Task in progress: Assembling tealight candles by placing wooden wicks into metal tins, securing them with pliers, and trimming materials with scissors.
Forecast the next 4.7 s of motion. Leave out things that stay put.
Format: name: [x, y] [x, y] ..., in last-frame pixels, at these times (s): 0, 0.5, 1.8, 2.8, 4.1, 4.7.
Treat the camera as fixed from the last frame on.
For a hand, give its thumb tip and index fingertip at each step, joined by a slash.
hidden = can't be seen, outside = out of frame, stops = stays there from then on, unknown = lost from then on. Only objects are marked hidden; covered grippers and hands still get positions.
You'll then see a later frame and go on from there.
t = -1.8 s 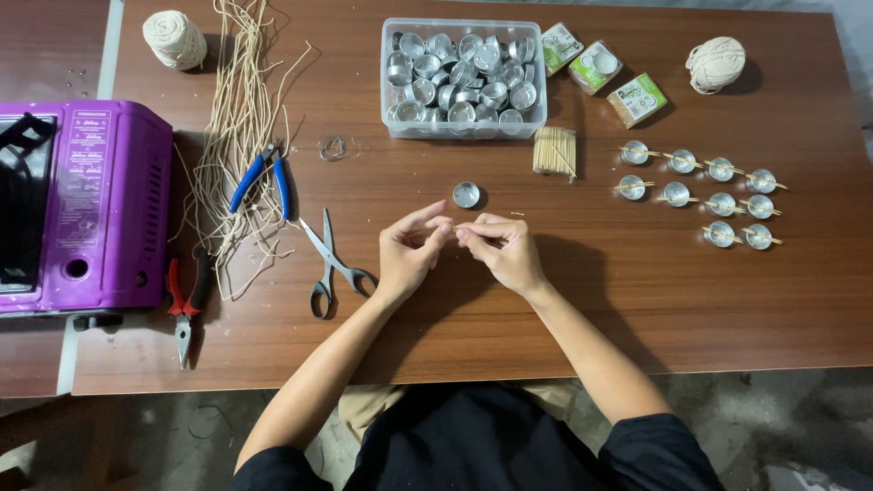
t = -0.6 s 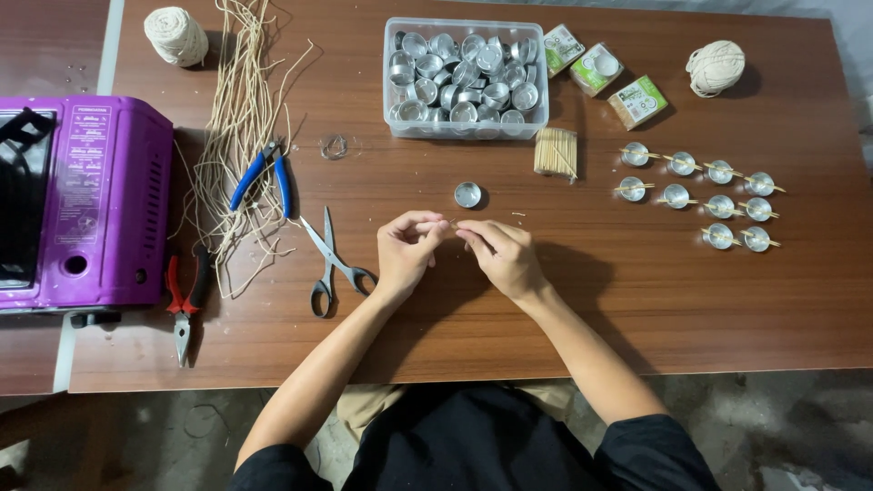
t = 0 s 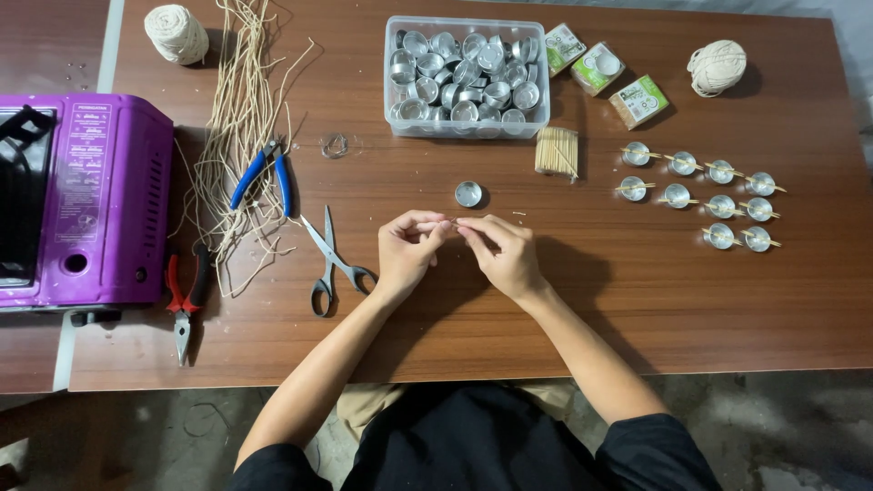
pair of wooden toothpicks with thin tie: [457, 224] [457, 223] [459, 229] [461, 232] [465, 245] [465, 245]
left hand: [448, 225]/[443, 218] [452, 226]/[444, 219] [457, 229]/[454, 217] [452, 233]/[449, 233] [463, 248]/[457, 244] [463, 252]/[457, 248]
right hand: [463, 227]/[455, 223] [457, 226]/[458, 221] [461, 230]/[456, 224] [466, 235]/[462, 232] [468, 248]/[462, 257] [466, 249]/[458, 254]

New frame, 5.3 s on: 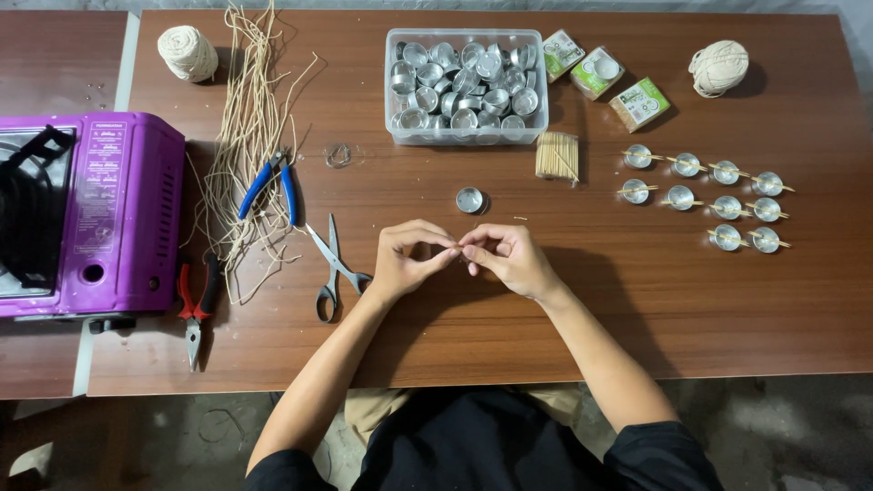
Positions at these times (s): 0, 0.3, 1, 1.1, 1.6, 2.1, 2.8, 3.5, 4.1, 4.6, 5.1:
pair of wooden toothpicks with thin tie: [464, 245] [463, 245] [460, 237] [460, 236] [478, 235] [481, 240] [465, 240] stops
left hand: [459, 252]/[456, 249] [458, 251]/[452, 248] [452, 236]/[450, 232] [452, 237]/[450, 233] [458, 240]/[452, 236] [453, 241]/[451, 244] [449, 231]/[449, 229] [458, 236]/[455, 230] [448, 227]/[440, 211] [450, 235]/[446, 227] [452, 241]/[447, 235]

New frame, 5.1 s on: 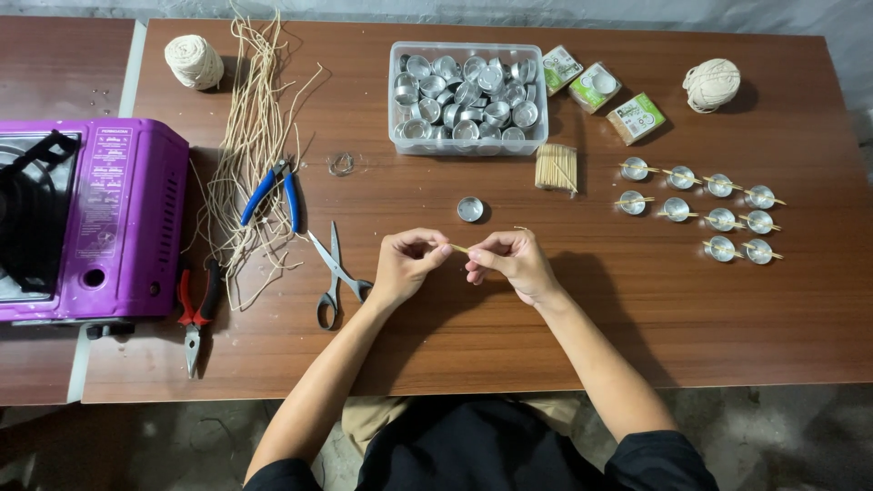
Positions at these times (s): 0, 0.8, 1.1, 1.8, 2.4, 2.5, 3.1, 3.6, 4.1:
pair of wooden toothpicks with thin tie: [461, 248] [460, 242] [460, 243] [461, 242] [461, 239] [461, 241] [462, 246] [473, 248] [477, 267]
right hand: [471, 255]/[468, 253] [468, 249]/[465, 242] [470, 246]/[467, 244] [472, 243]/[467, 246] [475, 237]/[470, 240] [473, 238]/[468, 241] [472, 242]/[466, 248] [467, 243]/[460, 247] [465, 254]/[462, 255]

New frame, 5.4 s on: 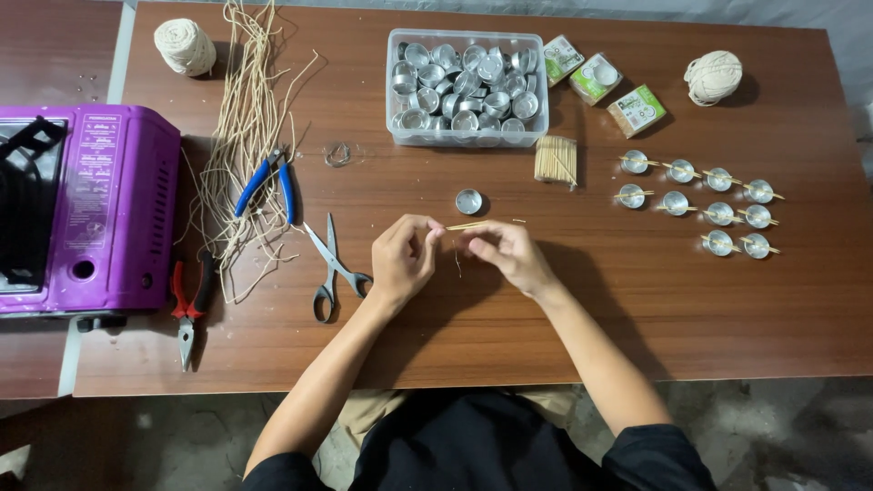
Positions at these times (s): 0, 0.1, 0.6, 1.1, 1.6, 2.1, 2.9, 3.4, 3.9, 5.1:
pair of wooden toothpicks with thin tie: [465, 226] [468, 230] [480, 238] [484, 255] [471, 241] [477, 242] [465, 241] stops
left hand: [442, 228]/[440, 229] [444, 231]/[443, 232] [458, 238]/[458, 236] [461, 252]/[463, 253] [446, 239]/[445, 236] [449, 240]/[446, 238] [445, 242]/[446, 241] [447, 239]/[444, 241] [450, 243]/[447, 242] [461, 235]/[463, 237]
right hand: [469, 241]/[460, 234] [456, 247]/[451, 242] [458, 248]/[457, 246] [471, 254]/[472, 251] [508, 204]/[510, 200] [467, 244]/[462, 236] [467, 246]/[458, 237] [466, 241]/[457, 245] [460, 245]/[452, 244] [472, 245]/[466, 238]

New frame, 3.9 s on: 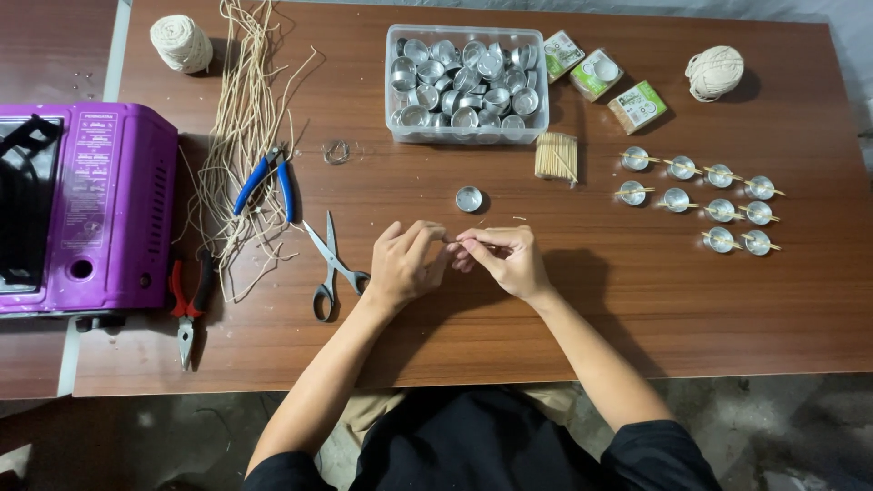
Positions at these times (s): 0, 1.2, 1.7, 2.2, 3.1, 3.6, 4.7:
right hand: [461, 243]/[453, 242] [472, 244]/[466, 237] [473, 239]/[470, 235] [470, 243]/[467, 241] stops

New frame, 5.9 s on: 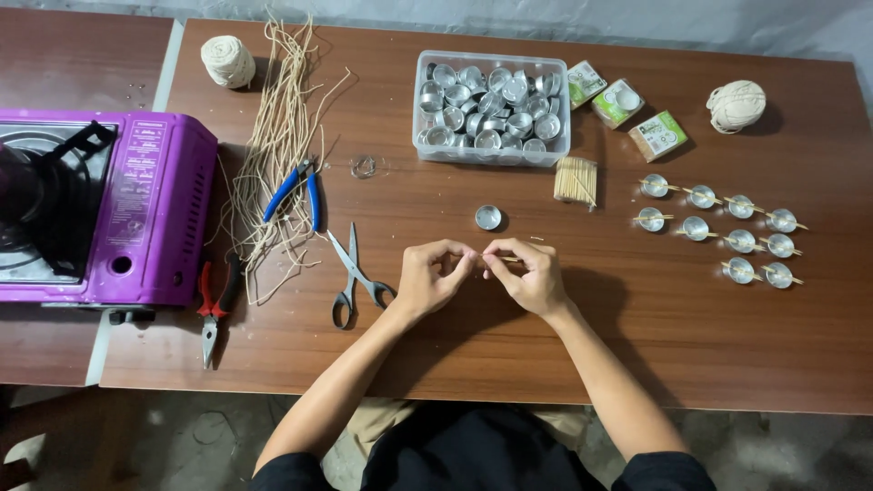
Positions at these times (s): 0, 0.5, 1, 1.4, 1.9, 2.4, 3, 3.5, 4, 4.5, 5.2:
pair of wooden toothpicks with thin tie: [501, 258] [502, 254] [485, 232] [487, 235] [493, 239] [497, 246] [497, 253] [504, 255] stops
short candle wick: [536, 239] [536, 239] [536, 239] [534, 239] [521, 245] [512, 254] [512, 256] [508, 258] [501, 261] [499, 265] [495, 267]
left hand: [476, 256]/[476, 253] [477, 250]/[478, 251] [461, 238]/[463, 235] [465, 239]/[464, 234] [470, 242]/[468, 235] [475, 249]/[474, 243] [476, 254]/[477, 245] [480, 258]/[480, 249] [484, 258]/[488, 247] [489, 265]/[486, 257] [486, 266]/[488, 259]
right hand: [484, 258]/[482, 256] [485, 255]/[481, 251] [569, 230]/[565, 224] [537, 245]/[541, 242] [524, 243]/[522, 233] [522, 247]/[521, 237] [515, 258]/[525, 235] [515, 257]/[541, 221] [509, 257]/[523, 229] [505, 262]/[517, 231] [502, 266]/[515, 235]

